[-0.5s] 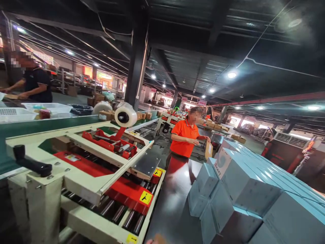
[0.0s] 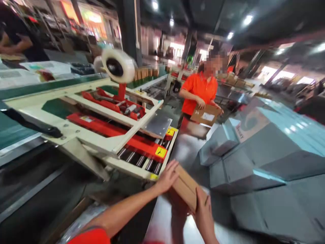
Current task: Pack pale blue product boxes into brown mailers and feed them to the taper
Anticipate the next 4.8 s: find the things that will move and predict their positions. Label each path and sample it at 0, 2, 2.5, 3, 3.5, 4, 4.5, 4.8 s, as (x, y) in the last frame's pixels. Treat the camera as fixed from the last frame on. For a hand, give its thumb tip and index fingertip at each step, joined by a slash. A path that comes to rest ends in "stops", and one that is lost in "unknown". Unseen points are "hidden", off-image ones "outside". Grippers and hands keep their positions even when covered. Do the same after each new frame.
brown cardboard mailer: hidden hidden hidden (186, 222) (178, 220) (182, 237) (189, 231) (191, 227)
pale blue product box: hidden hidden hidden (280, 157) (278, 155) (191, 211) (186, 230) hidden

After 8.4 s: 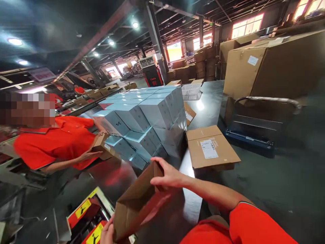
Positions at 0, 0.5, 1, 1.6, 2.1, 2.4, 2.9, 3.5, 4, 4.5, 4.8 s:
brown cardboard mailer: (140, 202) (152, 194) (151, 197) (140, 202) (147, 209) (146, 207) (144, 199) (149, 193) (135, 188) (112, 186) (98, 193)
pale blue product box: (145, 144) (145, 144) (145, 144) (143, 138) (146, 186) (151, 187) (154, 194) hidden hidden hidden hidden
right hand: (151, 184)/(151, 159) (167, 174)/(164, 181) (152, 177)/(151, 175) (122, 140)/(121, 135) (148, 187)/(147, 165) (157, 181)/(153, 165) (155, 179)/(148, 168) (162, 179)/(160, 177) (152, 188)/(146, 175) (128, 181)/(126, 169) (117, 183)/(112, 174)

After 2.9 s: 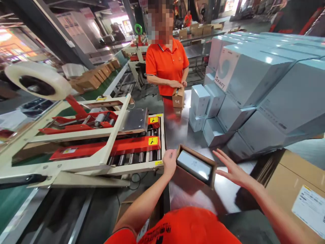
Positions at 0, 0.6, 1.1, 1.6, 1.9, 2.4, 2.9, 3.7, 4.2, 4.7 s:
brown cardboard mailer: (196, 169) (201, 169) (189, 149) (176, 130) (168, 126) (149, 125) hidden hidden hidden hidden
brown cardboard mailer: (300, 200) (300, 200) (300, 200) (300, 200) (300, 200) (300, 200) (307, 214) (200, 178) (195, 186) (190, 192)
left hand: (177, 150)/(179, 153) (194, 158)/(195, 148) (170, 155)/(171, 151) (179, 165)/(179, 162) (180, 166)/(180, 163) (180, 166)/(183, 164) (266, 192)/(259, 182) (180, 173)/(183, 174) (186, 182)/(186, 174) (180, 185)/(178, 176)
right hand: (214, 166)/(212, 149) (217, 171)/(211, 163) (198, 161)/(201, 147) (185, 136)/(189, 125) (178, 130)/(179, 120) (186, 152)/(184, 142) outside (234, 175)/(246, 162) (216, 185)/(217, 171) (211, 169)/(209, 175)

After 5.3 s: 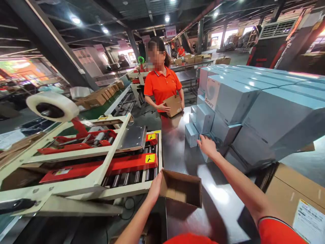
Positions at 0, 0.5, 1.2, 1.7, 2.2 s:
brown cardboard mailer: (190, 205) (187, 189) (186, 191) (192, 187) (180, 172)
pale blue product box: (208, 149) (198, 158) (193, 187) hidden hidden
right hand: (198, 144)/(197, 140) (202, 177)/(222, 154) (202, 182)/(203, 166) (208, 198)/(206, 183) (196, 185)/(200, 172)

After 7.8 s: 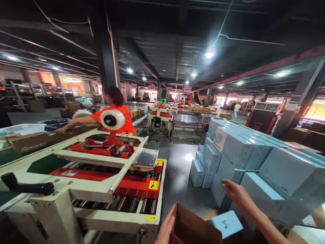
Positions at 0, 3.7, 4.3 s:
brown cardboard mailer: (193, 229) (180, 234) (178, 181)
left hand: (175, 217)/(177, 207) (169, 216)/(160, 210) (167, 176)/(163, 172)

